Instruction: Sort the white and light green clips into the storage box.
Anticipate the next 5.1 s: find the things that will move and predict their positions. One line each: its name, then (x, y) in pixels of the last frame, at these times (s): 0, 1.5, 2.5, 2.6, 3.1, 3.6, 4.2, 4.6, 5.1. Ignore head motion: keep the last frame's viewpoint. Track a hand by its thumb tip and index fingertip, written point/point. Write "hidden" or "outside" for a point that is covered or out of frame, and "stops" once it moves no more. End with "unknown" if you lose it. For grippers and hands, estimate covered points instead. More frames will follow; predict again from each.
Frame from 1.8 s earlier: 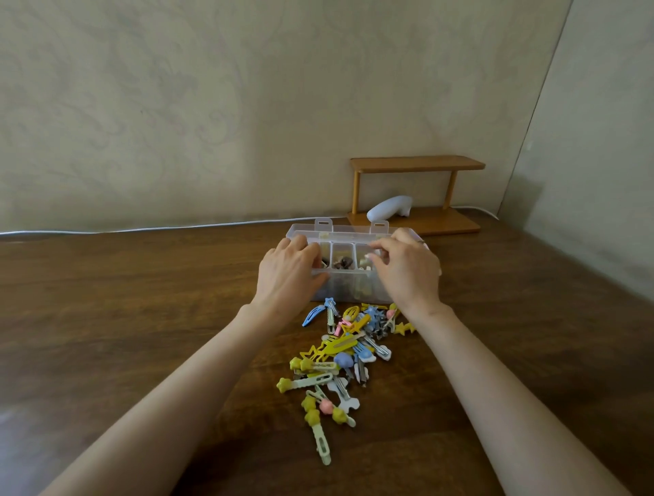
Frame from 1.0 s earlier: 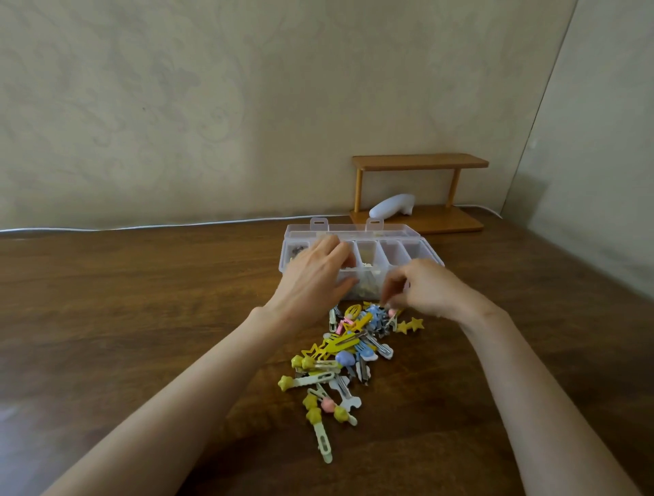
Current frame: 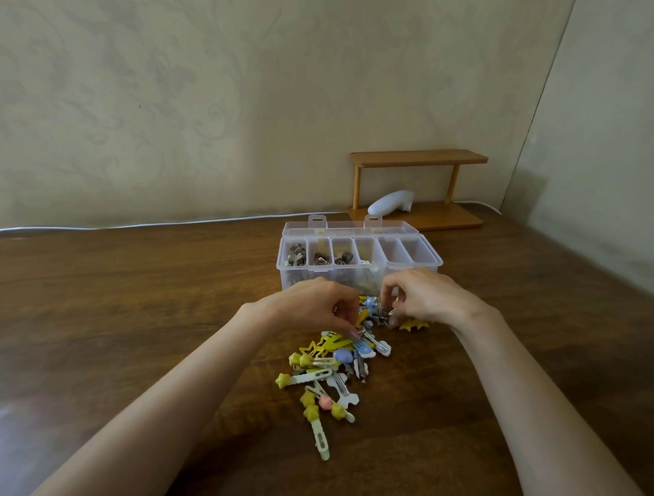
clip with pink and yellow beads: (391, 313) (381, 238) hidden hidden hidden hidden hidden hidden hidden
yellow open star clip: hidden hidden hidden (339, 306) (346, 295) (367, 281) (411, 250) (402, 249) (413, 245)
left hand: (361, 337)/(353, 322) (350, 304)/(359, 297) (342, 319)/(352, 301) (341, 313)/(350, 299) (347, 291)/(351, 286) (366, 282)/(361, 271) (345, 312)/(344, 299) (340, 310)/(339, 299) (340, 299)/(337, 291)
right hand: (383, 326)/(380, 307) (389, 239)/(391, 237) (375, 309)/(368, 309) (375, 310)/(369, 307) (373, 298)/(368, 297) (358, 300)/(370, 273) (430, 248)/(424, 242) (416, 252)/(413, 241) (428, 237)/(426, 233)

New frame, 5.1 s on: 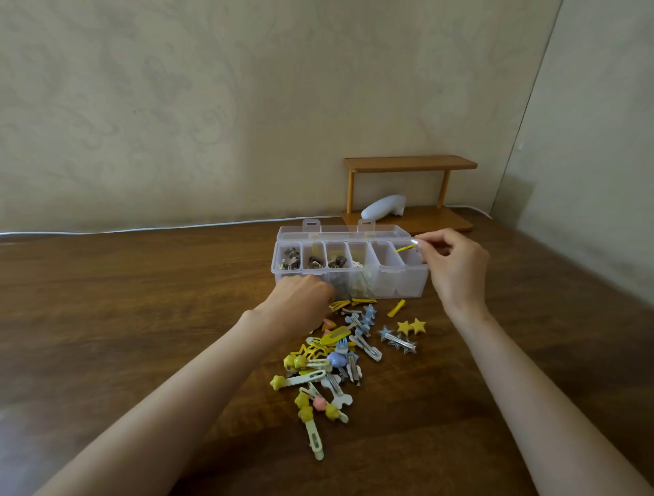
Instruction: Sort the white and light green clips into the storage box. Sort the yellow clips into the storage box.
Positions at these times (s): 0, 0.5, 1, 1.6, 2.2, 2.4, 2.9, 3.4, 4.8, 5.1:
yellow snap clip: (335, 335) (335, 335) (335, 335) (335, 335) (337, 324) (331, 319) (330, 325) stops
left hand: (334, 302)/(331, 294) (344, 300)/(334, 288) (334, 285)/(330, 289) (333, 320)/(327, 308) (335, 321)/(337, 309) (320, 309)/(331, 305) (322, 319)/(330, 310) (322, 353)/(311, 337) (355, 240)/(344, 237) (376, 241)/(359, 254)
right hand: (419, 240)/(417, 237) (417, 251)/(418, 245) (395, 255)/(390, 252) (388, 264)/(383, 264) (381, 272)/(375, 273) (377, 278)/(372, 278) (370, 298)/(362, 298) (345, 315)/(339, 314) (336, 345)/(334, 345) (334, 344)/(332, 343)

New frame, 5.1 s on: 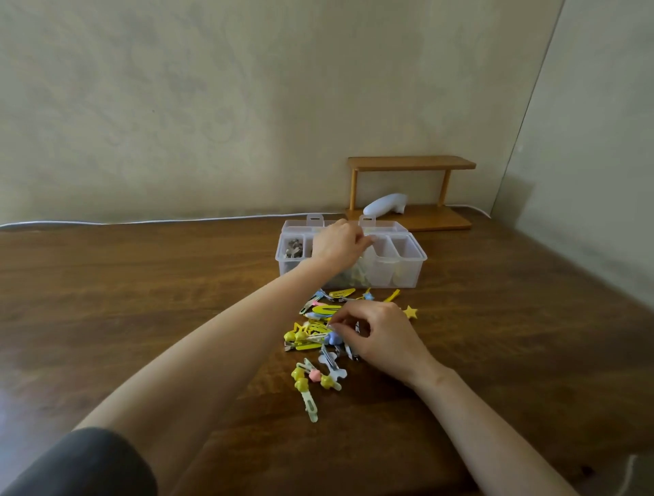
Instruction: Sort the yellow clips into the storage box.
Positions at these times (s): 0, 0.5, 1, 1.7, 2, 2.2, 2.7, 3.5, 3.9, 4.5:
light green clip with two flowers: (305, 394) (305, 394) (305, 394) (298, 364) (340, 287) (375, 246) (358, 255) hidden hidden hidden
light green clip with two ornaments: (306, 337) (306, 337) (294, 329) (280, 318) (278, 310) (279, 303) (287, 289) hidden hidden hidden
left hand: (373, 235)/(358, 246) (328, 276)/(329, 274) (298, 338)/(295, 328) (275, 322)/(274, 317) (274, 315)/(271, 311) (274, 308)/(271, 302) (283, 301)/(273, 293) (371, 239)/(356, 237) (371, 239)/(358, 240) (315, 322)/(315, 315)
right hand: (330, 324)/(328, 324) (307, 392)/(298, 345) (288, 429)/(309, 374) (303, 379)/(301, 375) (346, 300)/(346, 301) (383, 254)/(383, 255) (373, 234)/(374, 244) (401, 266)/(395, 269) (390, 270)/(386, 276) (314, 363)/(329, 342)

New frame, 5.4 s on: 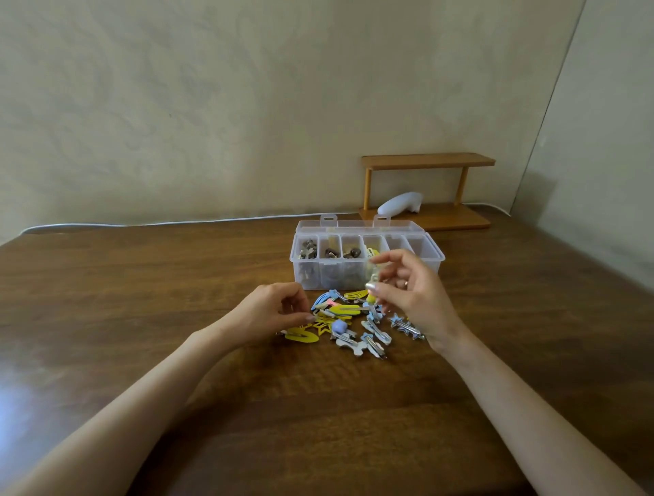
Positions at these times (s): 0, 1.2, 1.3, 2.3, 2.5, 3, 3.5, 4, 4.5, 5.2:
clip with pink and green beads: (373, 289) (374, 248) stops
silver alligator clip: (374, 347) (374, 347) (374, 347) (374, 347) (374, 347) (374, 344) (427, 248) hidden hidden hidden
white bone-shaped clip: (350, 344) (350, 344) (350, 344) (350, 344) (350, 344) (349, 336) (349, 325) (367, 317) (395, 271) hidden
left hand: (314, 318)/(307, 313) (324, 298)/(324, 300) (316, 288)/(318, 289) (344, 337)/(351, 319) (335, 333)/(339, 318) (337, 339)/(343, 331) (334, 332)/(338, 323) (344, 323)/(346, 317) (379, 278)/(378, 271) (388, 298)/(389, 289)
right hand: (369, 287)/(369, 268) (377, 238)/(378, 246) (383, 237)/(383, 250) (369, 318)/(366, 309) (369, 324)/(365, 313) (368, 352)/(357, 332) (427, 245)/(427, 239) (432, 247)/(425, 236) (400, 280)/(397, 276) (436, 246)/(442, 224)

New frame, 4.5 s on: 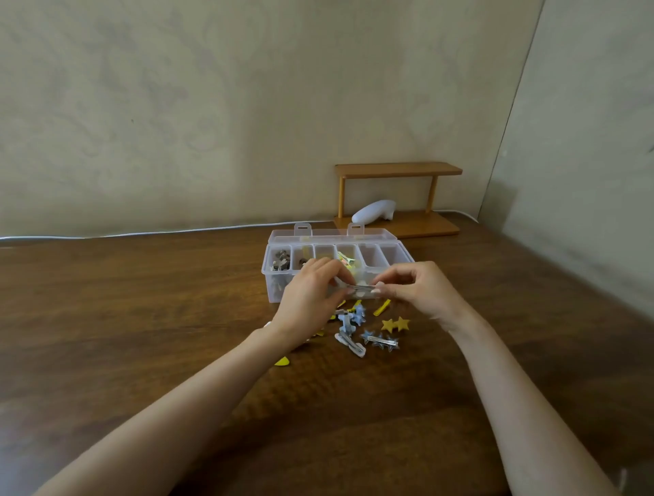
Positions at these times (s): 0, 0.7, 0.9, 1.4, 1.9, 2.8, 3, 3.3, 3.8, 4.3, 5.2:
yellow double-star clip: (395, 324) (395, 324) (395, 324) (395, 324) (387, 288) hidden hidden hidden hidden hidden hidden
yellow bar clip: (382, 307) (382, 307) (382, 307) (382, 307) (378, 308) (385, 300) (386, 293) (385, 292) (402, 255) (396, 279) (396, 279)
left hand: (352, 288)/(351, 281) (362, 308)/(363, 299) (378, 319)/(387, 308) (379, 322)/(383, 306) (376, 320)/(384, 307) (377, 308)/(384, 305) (375, 305)/(383, 297) (375, 307)/(385, 292) (350, 295)/(359, 290) (338, 311)/(348, 300) (347, 307)/(346, 303)
right hand: (373, 290)/(370, 286) (408, 255)/(413, 232) (418, 255)/(417, 244) (392, 327)/(391, 317) (391, 288)/(389, 283) (417, 254)/(412, 237) (394, 277)/(389, 275) (386, 297)/(384, 294) (414, 255)/(414, 253) (401, 249)/(406, 239) (376, 342)/(377, 328)

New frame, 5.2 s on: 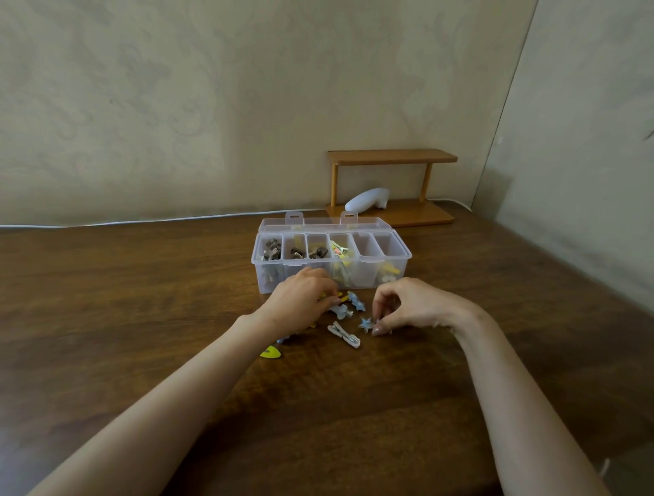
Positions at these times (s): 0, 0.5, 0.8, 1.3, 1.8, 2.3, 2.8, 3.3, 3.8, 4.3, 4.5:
blue star alligator clip: (374, 325) (376, 309) (373, 307) (400, 240) (404, 239) (392, 255) hidden hidden hidden hidden hidden
pale blue decorated clip: (341, 311) (341, 316) (342, 309) (345, 290) (350, 291) (349, 283) (355, 280) (401, 238) (387, 247) hidden hidden
white oblong clip: (344, 334) (344, 334) (344, 334) (344, 334) (344, 334) (344, 334) (344, 334) (349, 338) (353, 328) (353, 283) (350, 277)
left hand: (340, 297)/(339, 293) (339, 319)/(338, 305) (343, 311)/(340, 299) (346, 297)/(341, 284) (344, 288)/(345, 283) (341, 281)/(343, 275) (348, 280)/(346, 272) (355, 344)/(350, 324) (359, 327)/(351, 320) (353, 288)/(350, 277) (352, 281)/(347, 269)
right hand: (370, 333)/(371, 319) (379, 317)/(366, 299) (379, 313)/(366, 302) (408, 248)/(409, 236) (410, 240)/(413, 226) (414, 239)/(405, 229) (361, 283)/(361, 276) (411, 231)/(415, 232) (402, 228)/(403, 252) (369, 261)/(368, 263) (360, 279)/(358, 273)

